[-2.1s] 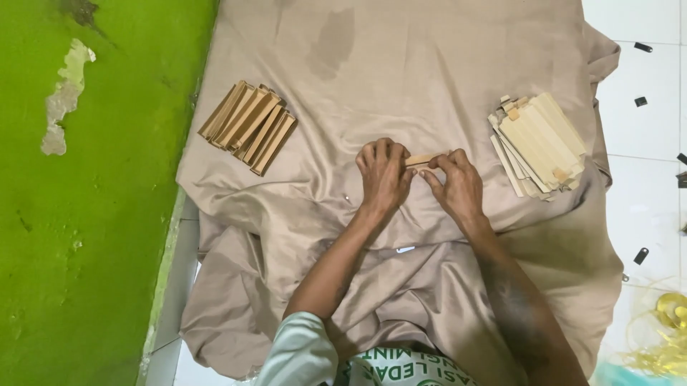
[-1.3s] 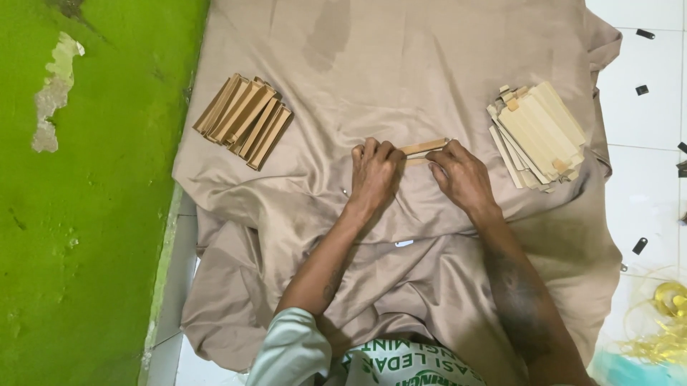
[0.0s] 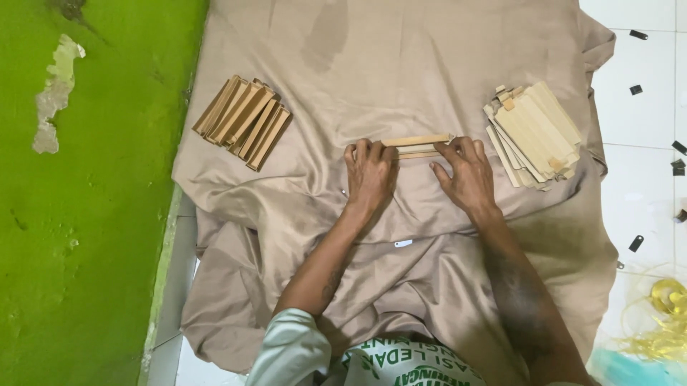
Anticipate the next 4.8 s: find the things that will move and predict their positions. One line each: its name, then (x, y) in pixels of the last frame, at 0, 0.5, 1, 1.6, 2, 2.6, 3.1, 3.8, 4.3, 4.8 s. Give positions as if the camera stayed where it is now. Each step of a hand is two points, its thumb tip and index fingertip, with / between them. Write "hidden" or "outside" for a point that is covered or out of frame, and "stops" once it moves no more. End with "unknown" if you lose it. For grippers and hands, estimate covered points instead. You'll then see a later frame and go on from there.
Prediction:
brown and cream cardboard box blank: (410, 148) (410, 159) (415, 153) (411, 160) (411, 160) (414, 166) (416, 170) (417, 173) (421, 177) (429, 177)
left hand: (395, 165)/(392, 154) (387, 156)/(391, 154) (393, 160)/(392, 158) (394, 162)/(374, 140) (383, 162)/(371, 139) (405, 168)/(396, 167) (401, 164)/(396, 163) (401, 181)/(400, 171) (420, 195)/(398, 171) (424, 191)/(414, 180)
right hand: (435, 167)/(437, 146) (440, 162)/(436, 157) (439, 161)/(442, 157) (424, 165)/(449, 152) (440, 164)/(453, 148) (426, 164)/(434, 163) (435, 170)/(440, 166) (432, 197)/(427, 175) (440, 193)/(441, 173) (435, 172)/(435, 161)

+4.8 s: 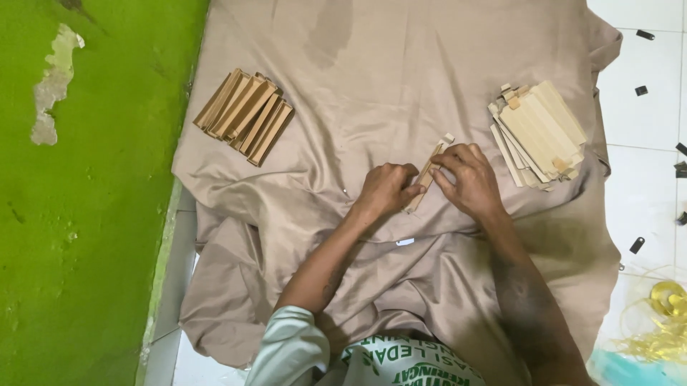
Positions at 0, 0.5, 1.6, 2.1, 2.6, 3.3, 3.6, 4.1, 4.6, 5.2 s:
left hand: (422, 190)/(413, 179) (414, 173)/(422, 156) (412, 197)/(415, 173) (419, 209)/(423, 167) (417, 203)/(421, 160) (413, 200)/(419, 154) (410, 204)/(417, 155) (411, 203)/(419, 155) (419, 201)/(418, 155) (422, 202)/(415, 158)
right hand: (433, 171)/(434, 159) (432, 179)/(423, 165) (432, 214)/(439, 178) (433, 207)/(439, 178) (429, 215)/(426, 192) (430, 207)/(434, 198) (432, 217)/(432, 200) (427, 203)/(432, 197) (425, 187)/(435, 176) (436, 198)/(436, 179)

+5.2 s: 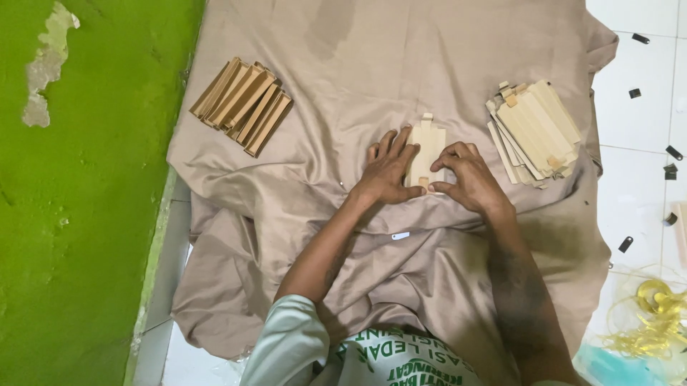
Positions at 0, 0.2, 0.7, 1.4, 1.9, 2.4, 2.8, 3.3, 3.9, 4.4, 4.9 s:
brown and cream cardboard box blank: (426, 159) (427, 168) (425, 177) (423, 181) (422, 180) (422, 183) (421, 183) (423, 181) (422, 185) (435, 170) (430, 153)
left hand: (420, 193)/(414, 149) (414, 166)/(412, 145) (416, 178)/(411, 140) (417, 165)/(414, 148) (417, 165)/(413, 151) (417, 166)/(412, 147) (432, 161)/(427, 134) (357, 265)/(332, 237) (368, 311)/(348, 266) (409, 167)/(419, 148) (392, 146)/(390, 139)
right hand: (434, 189)/(435, 171) (435, 166)/(445, 146) (435, 172)/(433, 139) (430, 166)/(434, 148) (429, 166)/(431, 151) (427, 164)/(426, 149) (432, 174)/(424, 163) (432, 168)/(424, 158) (427, 175)/(423, 159) (437, 165)/(436, 143) (470, 176)/(464, 169)

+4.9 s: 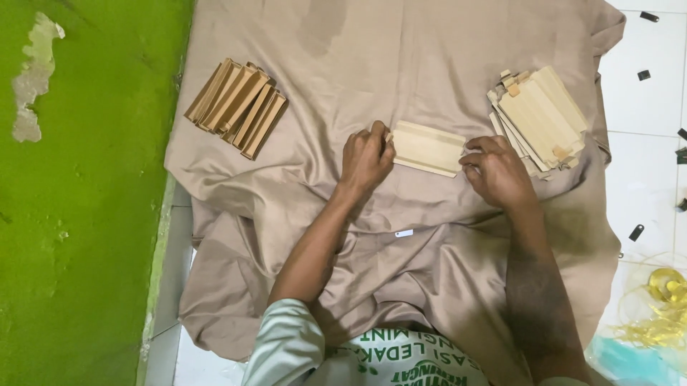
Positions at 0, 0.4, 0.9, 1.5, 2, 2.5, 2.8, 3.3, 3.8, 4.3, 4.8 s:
left hand: (388, 142)/(385, 135) (381, 149)/(391, 148) (383, 165)/(395, 149) (394, 153)/(380, 158) (394, 149)/(397, 143) (405, 153)/(400, 151) (400, 147)/(386, 138) (424, 162)/(399, 147) (396, 166)/(411, 162) (406, 158)/(405, 153) (411, 161)/(405, 157)
right hand: (469, 170)/(463, 163) (473, 162)/(468, 156) (471, 166)/(458, 155) (453, 160)/(464, 158) (457, 161)/(450, 154) (445, 164)/(456, 158) (441, 156)/(463, 142) (426, 180)/(431, 172) (440, 171)/(442, 160) (435, 164)/(437, 158) (436, 162)/(443, 155)

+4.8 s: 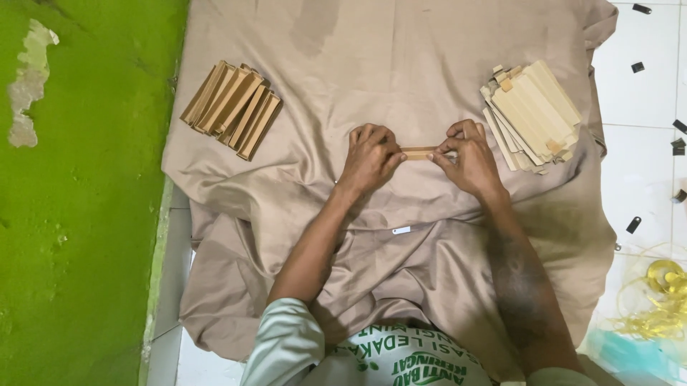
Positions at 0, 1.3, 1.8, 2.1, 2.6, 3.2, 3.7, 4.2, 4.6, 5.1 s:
brown and cream cardboard box blank: (414, 153) (407, 152) (405, 153) (408, 153) (409, 151) (410, 156) (407, 136) (415, 155) (410, 158) (409, 160)
left hand: (406, 157)/(400, 154) (415, 159)/(411, 153) (417, 163)/(415, 154) (417, 162)/(417, 153) (416, 158)/(420, 145) (419, 164)/(424, 152) (417, 164)/(409, 149) (414, 162)/(411, 147) (415, 166)/(413, 153) (419, 167)/(412, 155)
right hand: (431, 158)/(438, 151) (445, 158)/(444, 150) (441, 161)/(442, 153) (437, 162)/(435, 155) (448, 156)/(447, 139) (439, 158)/(444, 150) (422, 185)/(421, 177) (439, 151)/(447, 135) (448, 151)/(448, 138) (443, 153)/(446, 141)

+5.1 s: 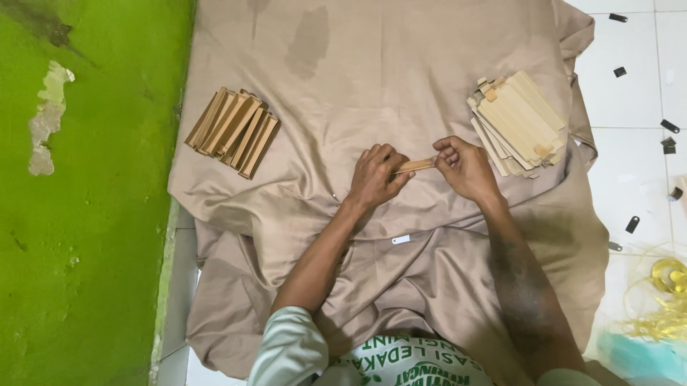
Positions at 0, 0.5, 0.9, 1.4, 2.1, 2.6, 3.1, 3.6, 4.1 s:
brown and cream cardboard box blank: (403, 168) (402, 169) (403, 168) (401, 169) (405, 170) (408, 160) (403, 164) (404, 166) (270, 128)
left hand: (412, 175)/(405, 163) (412, 174)/(406, 165) (412, 175)/(406, 164) (414, 179)/(407, 165) (409, 179)/(404, 164) (381, 166)/(377, 146) (374, 164)/(373, 158) (382, 170)/(383, 162) (261, 149)/(252, 144)
right hand: (435, 160)/(438, 149) (443, 156)/(442, 154) (439, 156)/(440, 150) (432, 163)/(435, 163) (429, 175)/(428, 164) (432, 169)/(434, 159) (428, 170)/(429, 161) (422, 169)/(424, 159) (443, 154)/(447, 145)

